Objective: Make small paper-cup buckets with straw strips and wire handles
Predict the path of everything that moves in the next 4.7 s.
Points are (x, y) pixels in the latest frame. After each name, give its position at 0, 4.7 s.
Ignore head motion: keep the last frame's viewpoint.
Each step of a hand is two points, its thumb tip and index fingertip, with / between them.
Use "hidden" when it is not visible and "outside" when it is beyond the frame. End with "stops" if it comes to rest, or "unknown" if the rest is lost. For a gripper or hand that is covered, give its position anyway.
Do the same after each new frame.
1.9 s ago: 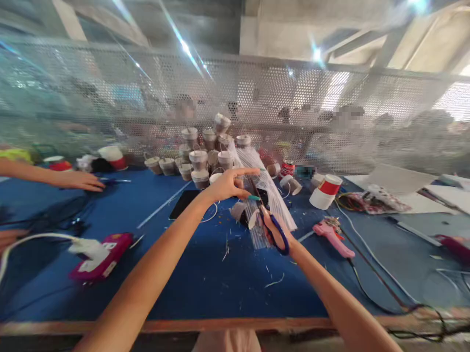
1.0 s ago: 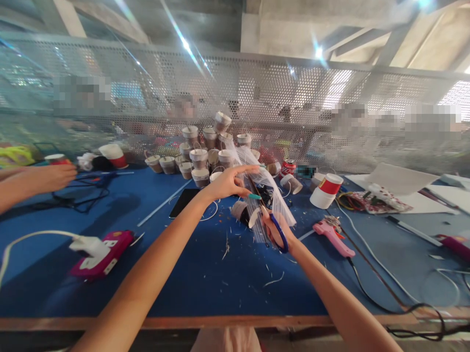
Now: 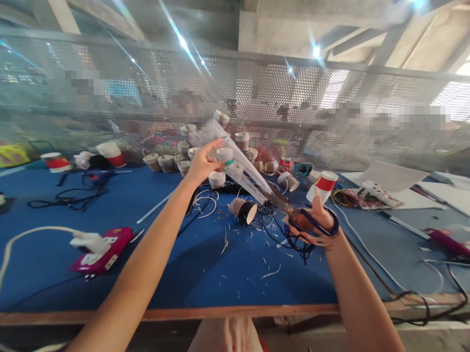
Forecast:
translucent ribbed plastic sheet: (234, 162) (261, 195)
left hand: (231, 162)/(224, 138) (279, 244)/(279, 236)

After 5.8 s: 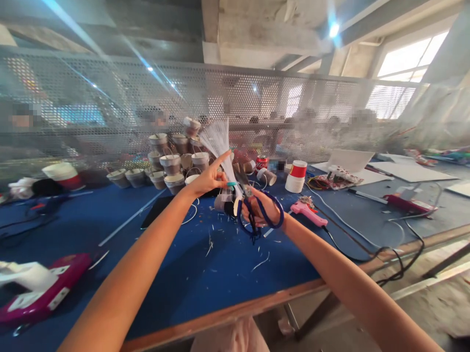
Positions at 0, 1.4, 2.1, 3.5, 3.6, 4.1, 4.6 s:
translucent ribbed plastic sheet: (222, 158) (218, 168) (221, 169) (239, 177) stops
left hand: (231, 187)/(231, 152) (222, 164)/(221, 151) (222, 177)/(227, 151) (237, 191)/(244, 148) stops
right hand: (249, 187)/(248, 211) (247, 195)/(244, 218) (246, 197)/(243, 218) (250, 195)/(244, 215) stops

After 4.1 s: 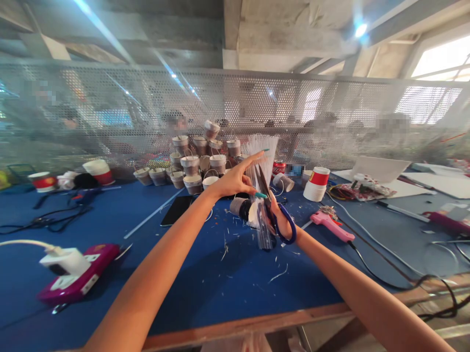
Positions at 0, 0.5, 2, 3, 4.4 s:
blue-handled scissors: (270, 203) (270, 203) (267, 207) (260, 182) (248, 177)
translucent ribbed plastic sheet: (261, 181) (261, 180) (253, 184) (260, 157) (248, 154)
left hand: (257, 194)/(266, 152) (259, 195)/(266, 150) (251, 178)/(255, 149) (247, 169)/(247, 120) (235, 162)/(235, 130)
right hand: (272, 199)/(266, 220) (272, 199)/(268, 217) (268, 200)/(264, 220) (263, 175)/(255, 200) (247, 171)/(242, 193)

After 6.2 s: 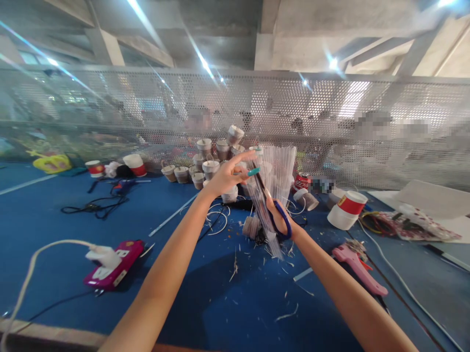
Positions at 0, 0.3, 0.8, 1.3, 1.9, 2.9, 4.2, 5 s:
blue-handled scissors: (268, 203) (266, 203) (269, 204) (271, 206) (270, 203) (274, 201) (287, 233) (287, 233)
translucent ribbed plastic sheet: (273, 182) (270, 181) (270, 182) (274, 181) (277, 182) (285, 179) (263, 199) (263, 195)
narrow translucent plastic strip: hidden hidden (284, 256) (290, 254) (287, 253) (262, 252) (284, 181) (256, 242)
left hand: (253, 175)/(256, 152) (248, 167)/(247, 158) (250, 179)/(253, 160) (253, 183)/(257, 161) (253, 186)/(257, 161) (260, 195)/(266, 167) (240, 172)/(238, 160) (222, 202)/(229, 195)
right hand: (266, 196)/(267, 215) (263, 198)/(264, 217) (264, 197)/(263, 217) (264, 197)/(265, 215) (267, 196)/(269, 219) (272, 190)/(268, 210) (287, 205)/(290, 205) (262, 203)/(272, 204)

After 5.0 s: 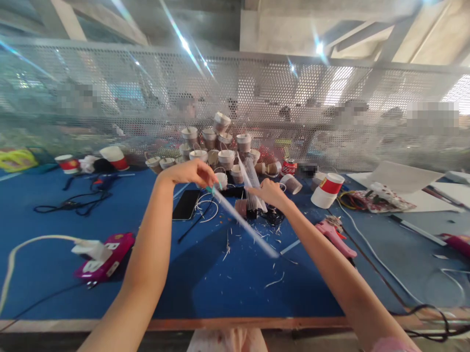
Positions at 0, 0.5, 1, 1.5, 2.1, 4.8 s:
narrow translucent plastic strip: (245, 224) (243, 256) (266, 177) (265, 174) (289, 196) (268, 227)
small paper cup with black band: (245, 209) (245, 209) (245, 209) (245, 209) (240, 196) (234, 201)
left hand: (210, 189)/(217, 182) (227, 208)/(245, 200) (243, 174)/(244, 165) (250, 173)/(249, 166) (239, 201)/(238, 183) (241, 209)/(225, 189)
right hand: (251, 189)/(260, 189) (269, 192)/(272, 191) (275, 176)/(269, 173) (260, 180)/(261, 177) (264, 172)/(270, 184) (335, 242)/(353, 237)

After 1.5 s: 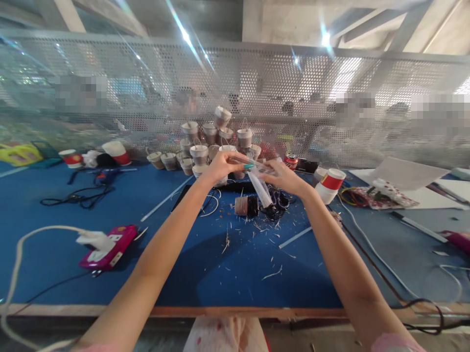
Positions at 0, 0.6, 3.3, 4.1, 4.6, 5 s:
narrow translucent plastic strip: (263, 167) (287, 189) (265, 220) stops
small paper cup with black band: (247, 206) (239, 190) (234, 195) (234, 202) (239, 206) (239, 207)
pink hot glue gun: (336, 219) (336, 219) (332, 226) (288, 186) (274, 207) (274, 206)
left hand: (249, 167)/(248, 161) (239, 196)/(238, 178) (241, 203)/(225, 184) (238, 211)/(242, 201) (244, 211)/(246, 205) (244, 212)/(245, 204)
right hand: (259, 175)/(261, 172) (263, 167)/(270, 179) (333, 237)/(351, 232) (280, 195)/(281, 199) (265, 214)/(264, 214) (265, 214)/(267, 218)

